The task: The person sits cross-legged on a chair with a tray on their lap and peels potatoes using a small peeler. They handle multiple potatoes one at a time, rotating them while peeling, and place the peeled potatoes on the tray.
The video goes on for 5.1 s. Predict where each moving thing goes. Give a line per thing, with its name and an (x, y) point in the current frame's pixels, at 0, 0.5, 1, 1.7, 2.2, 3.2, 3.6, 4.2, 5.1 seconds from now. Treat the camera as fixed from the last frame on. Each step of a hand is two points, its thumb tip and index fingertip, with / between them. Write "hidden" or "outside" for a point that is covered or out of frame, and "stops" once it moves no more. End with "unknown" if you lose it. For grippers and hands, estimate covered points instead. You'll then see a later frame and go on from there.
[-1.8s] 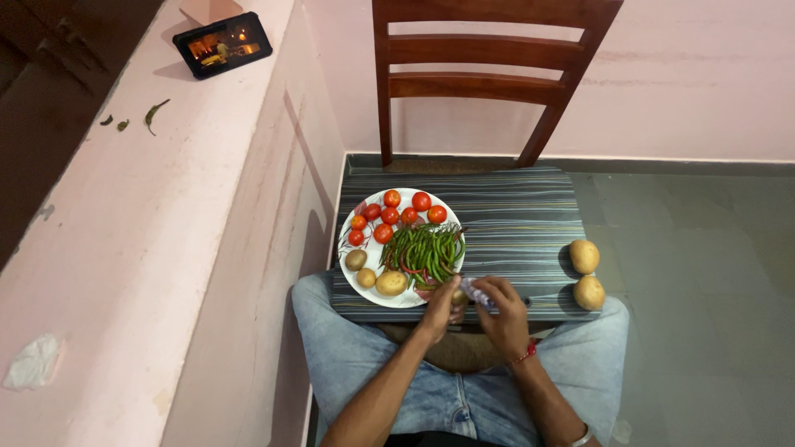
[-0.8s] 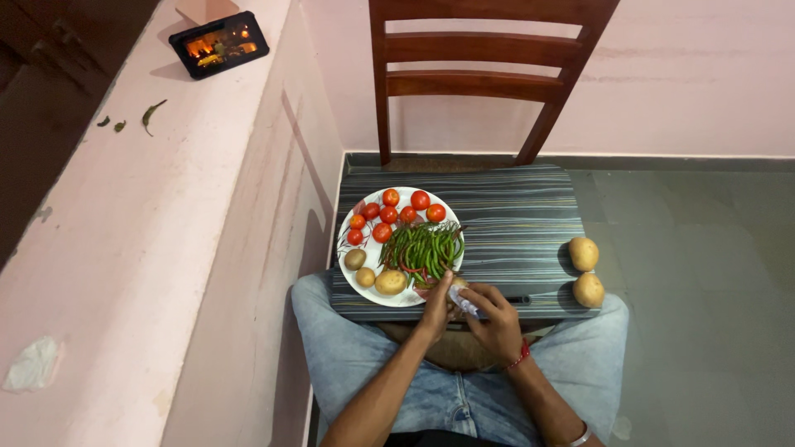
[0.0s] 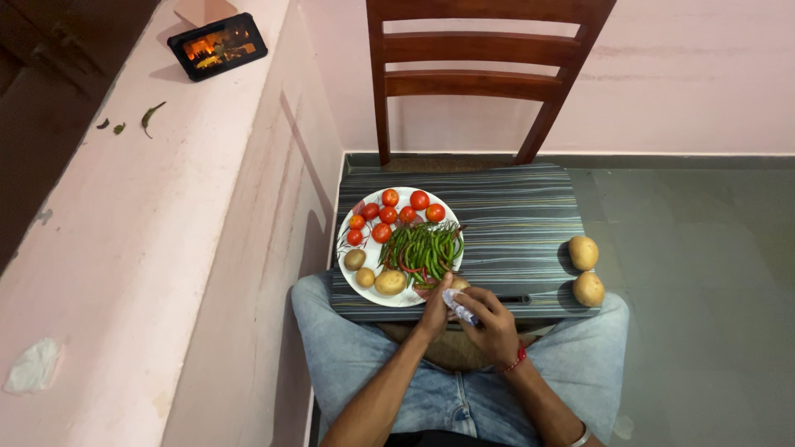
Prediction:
white and purple checked cloth: (460, 307) (466, 302) (477, 291) (479, 295) (469, 302) (469, 303) (470, 300) (481, 300) (481, 302)
left hand: (446, 274)/(461, 295) (444, 275)/(462, 280) (451, 277)/(465, 294) (446, 277)/(458, 299) (440, 274)/(462, 293) (438, 275)/(464, 288) (441, 274)/(462, 292) (463, 286)/(470, 285) (461, 287)/(467, 294)
right hand: (461, 315)/(456, 294) (467, 312)/(465, 291) (478, 298)/(478, 278) (475, 303)/(479, 285) (465, 310)/(470, 293) (466, 313)/(469, 295) (468, 307)/(470, 291) (475, 303)/(475, 282) (474, 304)/(474, 286)

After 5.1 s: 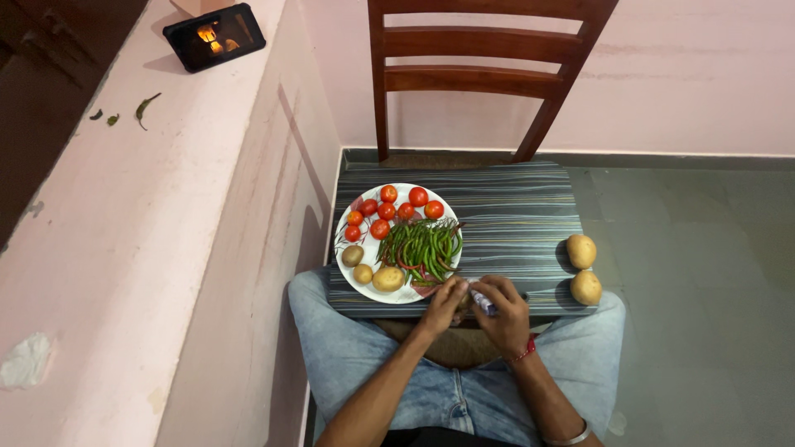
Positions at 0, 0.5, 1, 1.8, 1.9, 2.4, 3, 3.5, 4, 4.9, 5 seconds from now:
small brown potato: (463, 299) (461, 290) (459, 291) (457, 290) (457, 290) (461, 297) (461, 282) (462, 293) (459, 294) (461, 287) (460, 286)
white and purple checked cloth: (482, 300) (471, 307) (466, 312) (461, 318) (462, 319) (477, 298) (464, 307) (482, 299) (478, 298) (467, 304) (462, 308)
left hand: (461, 285)/(466, 292) (450, 278)/(465, 298) (451, 277)/(460, 300) (447, 277)/(461, 291) (446, 277)/(461, 289) (457, 280)/(466, 291) (448, 275)/(463, 274) (462, 287)/(467, 281) (451, 278)/(465, 280) (451, 278)/(467, 288) (448, 276)/(466, 288)
right hand: (474, 302)/(475, 284) (466, 311)/(466, 292) (459, 314)/(459, 299) (456, 320)/(452, 306) (457, 319)/(453, 305) (473, 301)/(473, 283) (463, 315)/(460, 294) (478, 305)/(478, 286) (471, 306)/(474, 286) (463, 310)/(465, 289) (458, 315)/(457, 295)

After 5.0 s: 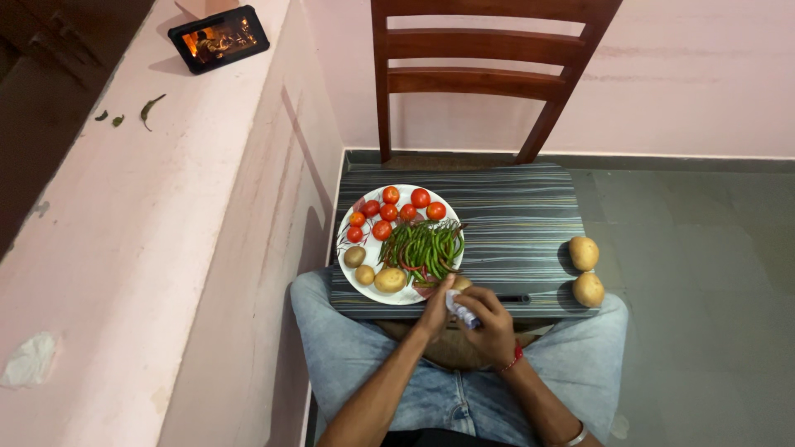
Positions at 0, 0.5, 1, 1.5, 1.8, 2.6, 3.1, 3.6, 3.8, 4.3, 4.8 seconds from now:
white and purple checked cloth: (462, 309) (480, 294) (462, 307) (469, 301) (464, 305) (469, 300) (466, 305) (482, 295) (467, 302) (476, 295) (472, 301)
right hand: (458, 316)/(457, 296) (476, 301)/(476, 281) (456, 314)/(458, 295) (468, 308)/(468, 288) (463, 313)/(462, 294) (467, 309)/(469, 289) (464, 312)/(465, 293) (479, 298)/(480, 280) (463, 309)/(465, 290) (474, 300)/(474, 281) (472, 307)/(470, 289)

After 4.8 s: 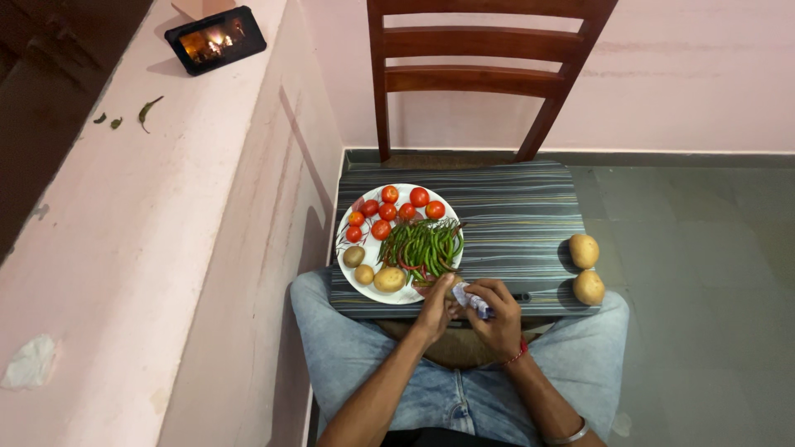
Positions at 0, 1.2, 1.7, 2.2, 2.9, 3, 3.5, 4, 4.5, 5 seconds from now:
left hand: (447, 277)/(460, 283) (455, 279)/(460, 298) (453, 278)/(456, 298) (446, 274)/(461, 293) (456, 280)/(466, 291) (453, 279)/(469, 289) (458, 283)/(463, 283) (468, 289)/(471, 292) (467, 289)/(471, 292) (452, 282)/(459, 274)
right hand: (471, 305)/(469, 287) (475, 303)/(474, 288) (470, 305)/(470, 287) (474, 301)/(475, 284) (472, 305)/(473, 286) (469, 307)/(470, 287) (462, 301)/(483, 269) (491, 372)/(526, 349) (480, 387)/(495, 379) (443, 289)/(453, 259)

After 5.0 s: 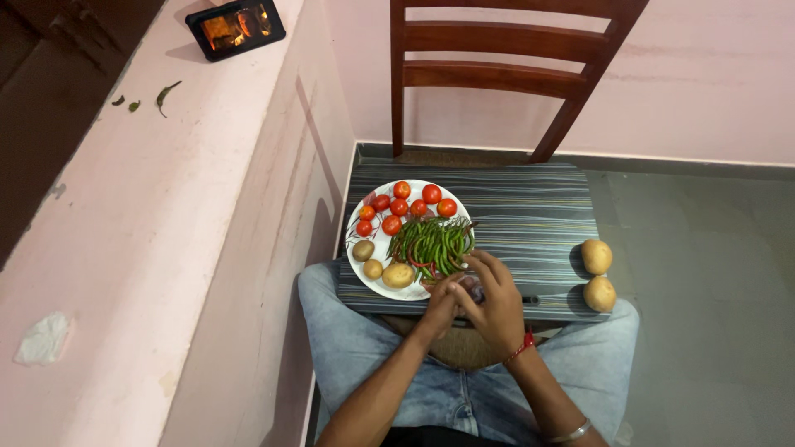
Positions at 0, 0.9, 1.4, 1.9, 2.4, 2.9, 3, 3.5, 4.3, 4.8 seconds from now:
small brown potato: hidden (460, 294) (463, 295) (463, 294) (463, 293) (461, 293) (462, 292) (459, 280) (467, 281) (487, 280)
white and purple checked cloth: (471, 288) (477, 290) (479, 290) (482, 289) (482, 288) (476, 295) (482, 289) (464, 308) (473, 304) (510, 279)
left hand: (462, 280)/(469, 272) (452, 269)/(469, 281) (457, 272)/(470, 280) (459, 273)/(473, 277) (459, 272)/(473, 279) (454, 272)/(471, 280) (457, 272)/(470, 288) (449, 267)/(468, 278) (461, 274)/(473, 277) (489, 297)/(483, 266)
right hand: (455, 286)/(467, 256) (473, 296)/(475, 276) (474, 296)/(476, 276) (477, 291)/(479, 272) (476, 292)/(479, 274) (471, 299)/(473, 279) (476, 289)/(479, 274) (457, 312)/(456, 292) (466, 305)/(469, 288) (504, 277)/(510, 264)

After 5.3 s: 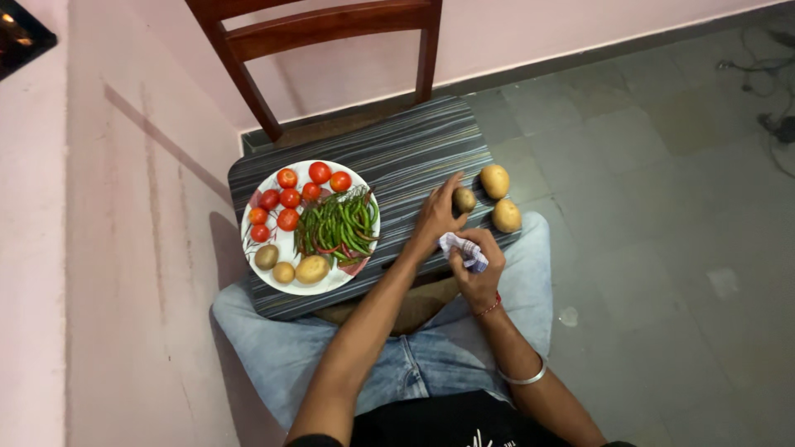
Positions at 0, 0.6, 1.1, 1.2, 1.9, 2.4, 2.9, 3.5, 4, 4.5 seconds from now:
small brown potato: (463, 199) (490, 195) (509, 206) (509, 206) (509, 206) (509, 206) (509, 206) (506, 204) (513, 230) (511, 233)
white and purple checked cloth: (465, 251) (475, 252) (491, 254) (498, 254) (503, 254) (491, 252) (433, 279) (440, 285) (440, 291) hidden
left hand: (467, 216)/(461, 171) (487, 214)/(486, 163) (470, 243)/(473, 223) (456, 268)/(457, 262) (334, 405)/(348, 390) (312, 404)/(320, 374) (444, 247)/(434, 217) (505, 226)/(501, 183) (515, 246)/(505, 218) (519, 251)/(500, 218)
right hand: (456, 246)/(460, 235) (468, 249)/(472, 236) (482, 249)/(487, 239) (488, 250)/(493, 241) (492, 250)/(495, 241) (480, 250)/(485, 240) (429, 286)/(427, 271) (427, 298)/(422, 274) stops

